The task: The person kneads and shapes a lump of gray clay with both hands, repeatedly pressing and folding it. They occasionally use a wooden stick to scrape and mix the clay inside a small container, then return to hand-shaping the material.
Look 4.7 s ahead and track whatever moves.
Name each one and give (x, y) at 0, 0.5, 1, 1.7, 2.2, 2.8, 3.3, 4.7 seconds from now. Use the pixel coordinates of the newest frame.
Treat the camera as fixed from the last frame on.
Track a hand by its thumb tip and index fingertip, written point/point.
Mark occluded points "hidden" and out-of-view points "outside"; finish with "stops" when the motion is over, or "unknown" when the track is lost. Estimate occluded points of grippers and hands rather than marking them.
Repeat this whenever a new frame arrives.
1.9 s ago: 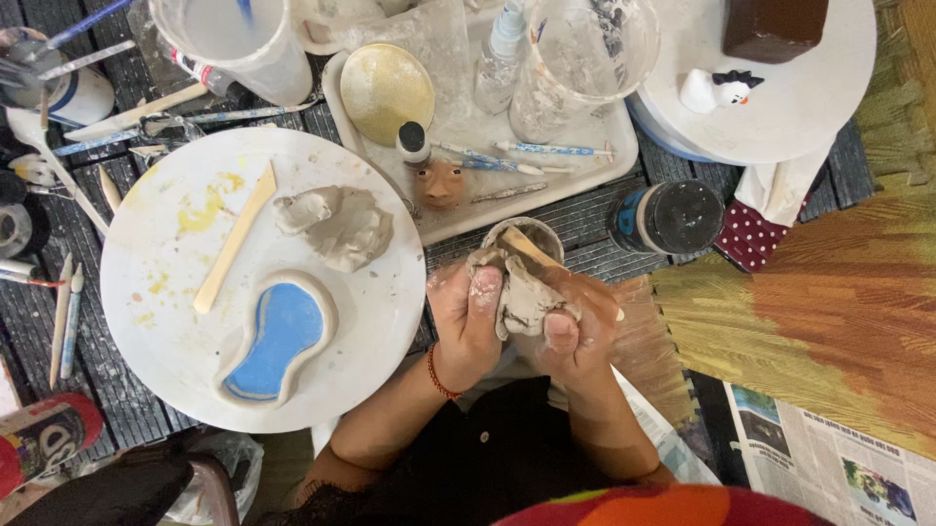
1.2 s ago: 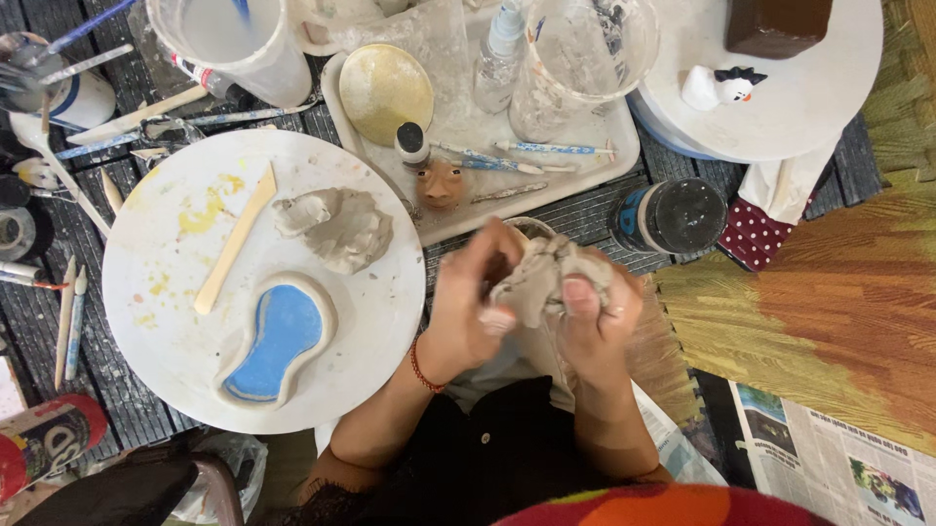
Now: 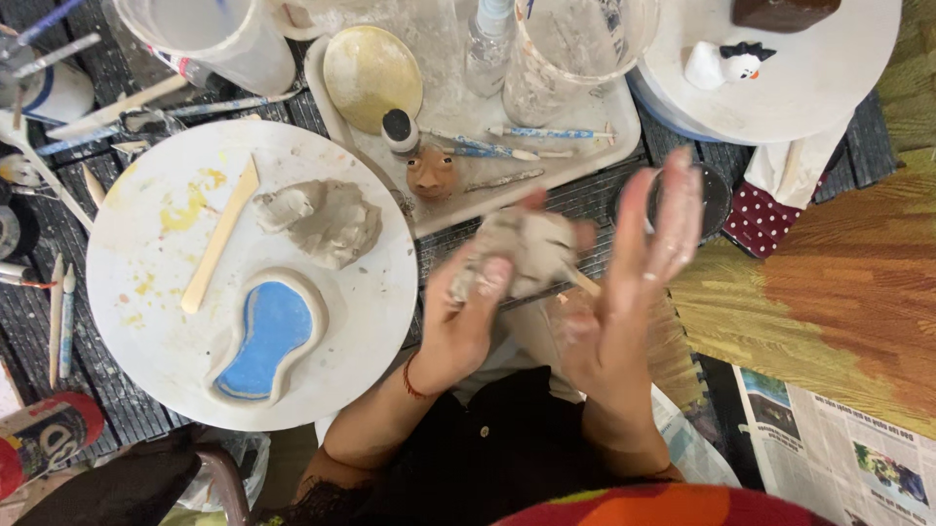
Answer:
kneaded lump of gray clay: (519, 251) (384, 287) (406, 293) (426, 290) (429, 286) stops
wooden sculpting stick: (582, 282) (539, 274) (579, 292) (556, 277) (546, 277) (544, 271) stops
small round clay container: (518, 237) (518, 237) (518, 237) (518, 237) (486, 253) (484, 252) stops
left hand: (501, 270)/(536, 243) (402, 316)/(367, 240) (424, 325)/(372, 269) (455, 304)/(398, 260) (478, 299)/(400, 258) (478, 297)/(393, 251) (470, 292)/(421, 238) (471, 290)/(440, 240)
right hand: (584, 301)/(632, 179) (552, 312)/(560, 274) (613, 299)/(604, 304) (577, 260)/(569, 278) (571, 270)/(556, 280) (575, 262)/(559, 276) (553, 263)/(565, 277) (580, 269)/(568, 276)

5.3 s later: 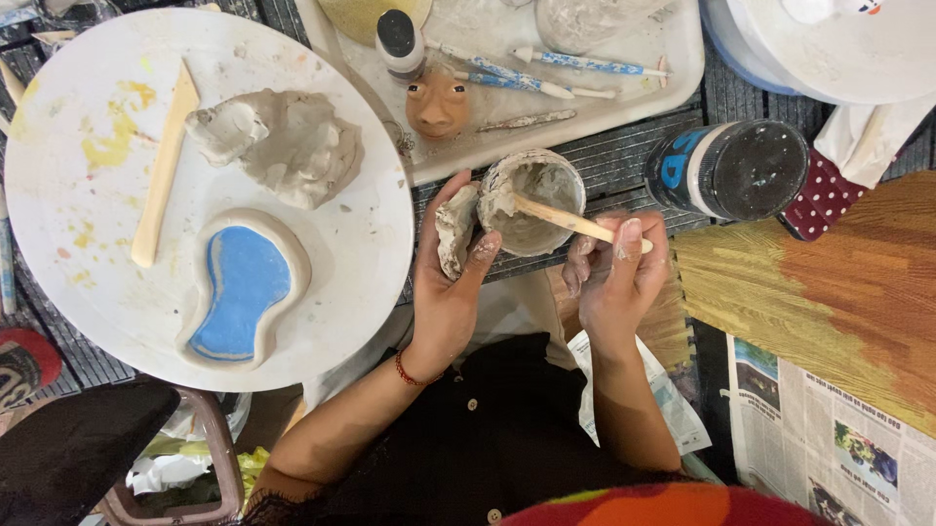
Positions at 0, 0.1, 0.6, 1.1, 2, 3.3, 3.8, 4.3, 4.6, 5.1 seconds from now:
kneaded lump of gray clay: (455, 228) (454, 229) (456, 229) (458, 230) (459, 231) (463, 233) (460, 236) (436, 269) (414, 266) (463, 237)
wooden sculpting stick: (579, 224) (578, 224) (582, 224) (584, 224) (584, 225) (589, 228) (613, 227) (631, 242) (573, 281) (554, 250)
left hand: (497, 238)/(466, 177) (497, 238)/(466, 177) (497, 239)/(465, 179) (499, 238)/(470, 178) (500, 240)/(468, 182) (500, 241)/(469, 186) (498, 247)/(469, 194) (393, 284)/(433, 221) (378, 273)/(428, 213) (405, 220)/(464, 160)
right hand: (633, 224)/(611, 232) (633, 225)/(611, 231) (640, 224)/(614, 230) (645, 222)/(617, 229) (650, 226)/(619, 232) (659, 232)/(628, 235) (687, 238)/(644, 235) (702, 291)/(666, 270) (644, 333)/(615, 300) (591, 274)/(594, 250)

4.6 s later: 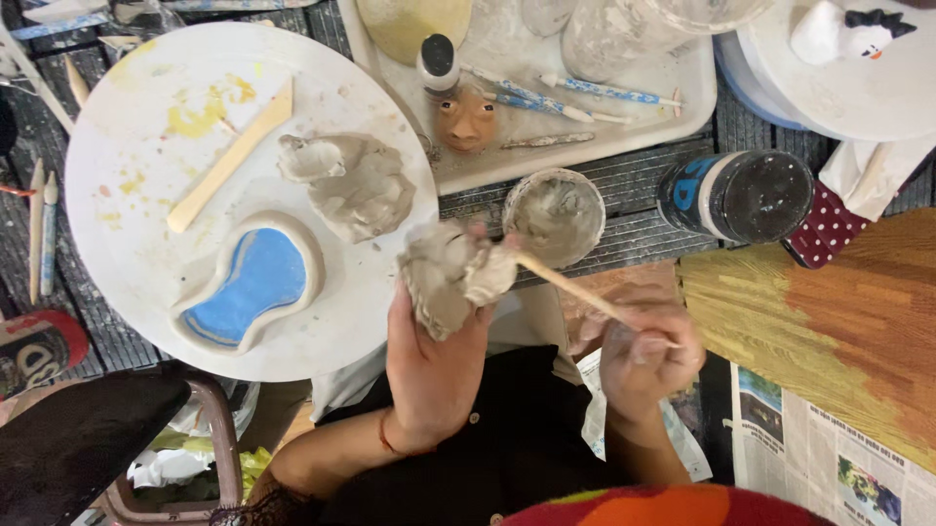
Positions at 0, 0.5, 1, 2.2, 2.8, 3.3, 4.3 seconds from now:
kneaded lump of gray clay: (437, 275) (486, 249) (507, 247) (489, 294) (484, 293) (490, 293) (507, 288)
wooden sculpting stick: (585, 295) (567, 266) (590, 280) (713, 288) (627, 300) (618, 275) (608, 267)
small round clay container: (554, 218) (554, 218) (554, 218) (554, 218) (554, 218) (554, 218) (581, 222)
left hand: (403, 279)/(453, 225) (434, 230)/(489, 179) (474, 219)/(536, 202) (434, 273)/(508, 250) (449, 284)/(499, 257) (454, 277)/(510, 267) (483, 271)/(530, 269)
right hand: (652, 347)/(624, 315) (601, 290)/(605, 268) (630, 290)/(625, 288) (758, 323)/(752, 318) (641, 328)/(659, 308) (614, 284)/(637, 278) (618, 288)/(628, 270)

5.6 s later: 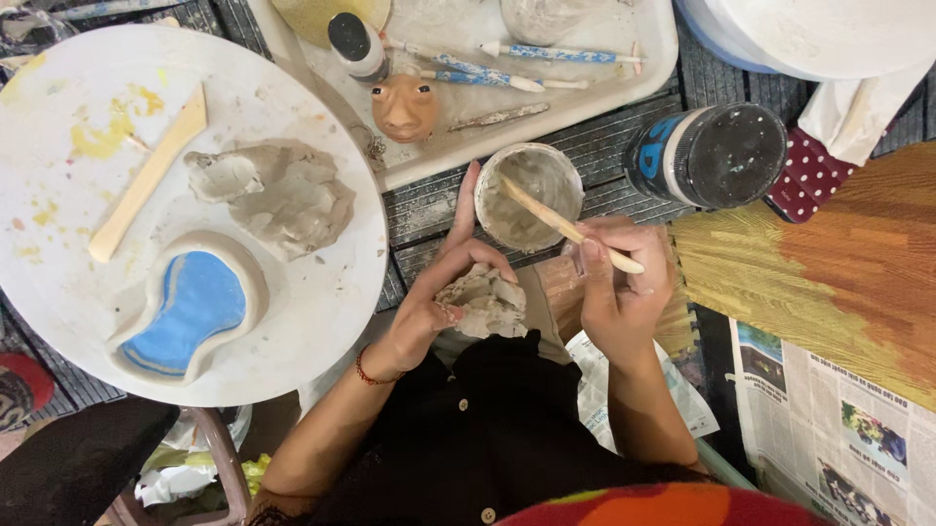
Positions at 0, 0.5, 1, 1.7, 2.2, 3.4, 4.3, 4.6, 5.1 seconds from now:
kneaded lump of gray clay: (484, 302) (487, 299) (484, 296) (472, 300) (484, 307) (479, 305) (463, 266) stops
wooden sculpting stick: (567, 226) (588, 235) (591, 230) (607, 226) (622, 237) (607, 232) (571, 296) stops
left hand: (451, 307)/(510, 280) (469, 291)/(514, 276) (467, 287)/(512, 272) (449, 287)/(497, 277) (455, 309)/(491, 280) (439, 301)/(490, 273) (404, 242)/(456, 213) (400, 239)/(451, 209) (395, 236)/(446, 207)
right hand: (586, 240)/(593, 241) (638, 233)/(623, 237) (650, 220)/(636, 228) (674, 226)/(647, 229) (671, 228)/(658, 240) (677, 222)/(637, 230) (621, 295)/(612, 285) stops

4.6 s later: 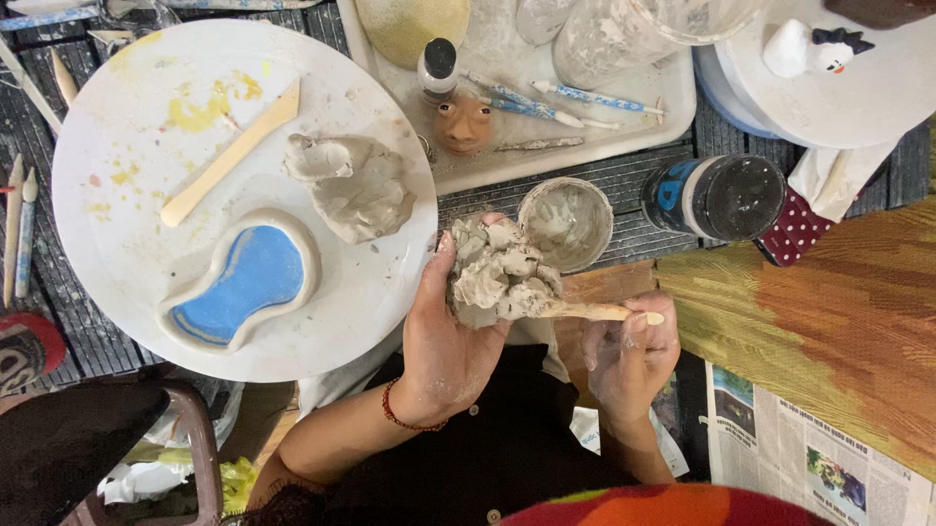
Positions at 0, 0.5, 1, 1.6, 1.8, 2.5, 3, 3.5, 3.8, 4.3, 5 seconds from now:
kneaded lump of gray clay: (497, 270) (495, 267) (456, 252) (508, 301) (501, 303) (524, 271) (514, 269) (489, 251) (501, 243) (505, 247) (490, 235)
wooden sculpting stick: (591, 311) (593, 307) (657, 298) (624, 317) (639, 308) (623, 308) (621, 318) (633, 261) (601, 297) (759, 509) (759, 509)
left hand: (444, 243)/(494, 219) (441, 239)/(490, 216) (395, 228)/(451, 195) (472, 261)/(523, 257) (458, 261)/(514, 261) (476, 236)/(540, 222) (456, 241)/(520, 221) (419, 229)/(477, 183) (423, 217)/(496, 161) (428, 219)/(485, 150) (393, 243)/(444, 158)
right hand: (638, 315)/(630, 305) (637, 314)/(631, 303) (708, 319)/(692, 311) (720, 281)/(690, 287) (732, 297)/(699, 291) (660, 278)/(724, 270) (746, 357)/(694, 327) (702, 289)/(654, 265) (649, 294)/(675, 268) (592, 325)/(551, 190) (488, 270)/(525, 181)

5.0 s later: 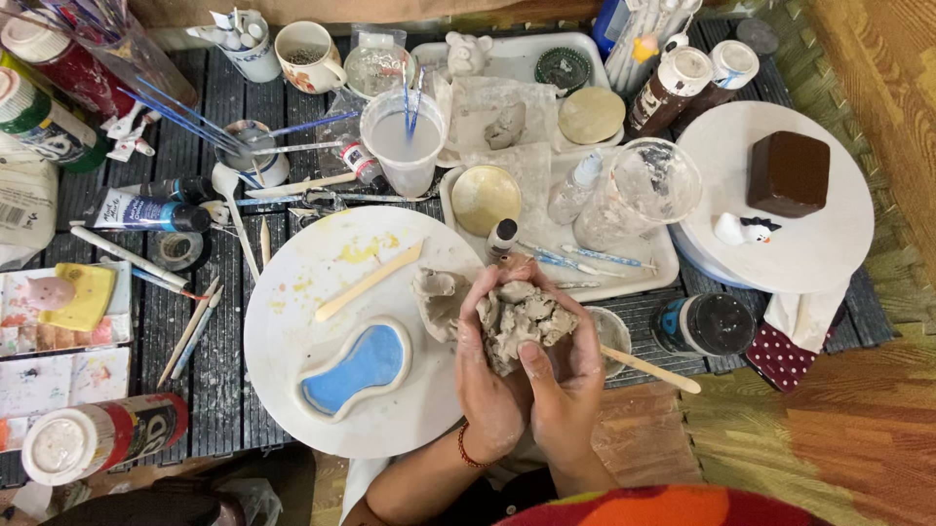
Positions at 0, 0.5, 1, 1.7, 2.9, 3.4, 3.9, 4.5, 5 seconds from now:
kneaded lump of gray clay: (524, 321) (518, 312) (519, 319) (512, 357) (523, 368) (523, 365) (515, 376) (500, 384) (529, 373)
left hand: (463, 325)/(495, 277) (462, 308)/(483, 255) (479, 319)/(487, 265) (472, 324)/(479, 251) (483, 363)/(518, 333) (475, 333)/(522, 331) (449, 340)/(506, 362) (457, 316)/(492, 375) (489, 336)/(536, 325)
right hand: (523, 341)/(544, 290) (579, 374)/(539, 280) (590, 377)/(547, 292) (504, 409)/(532, 306) (527, 414)/(586, 339) (509, 438)/(559, 359) (507, 451)/(560, 370) (536, 411)/(536, 406) (572, 386)/(534, 369)

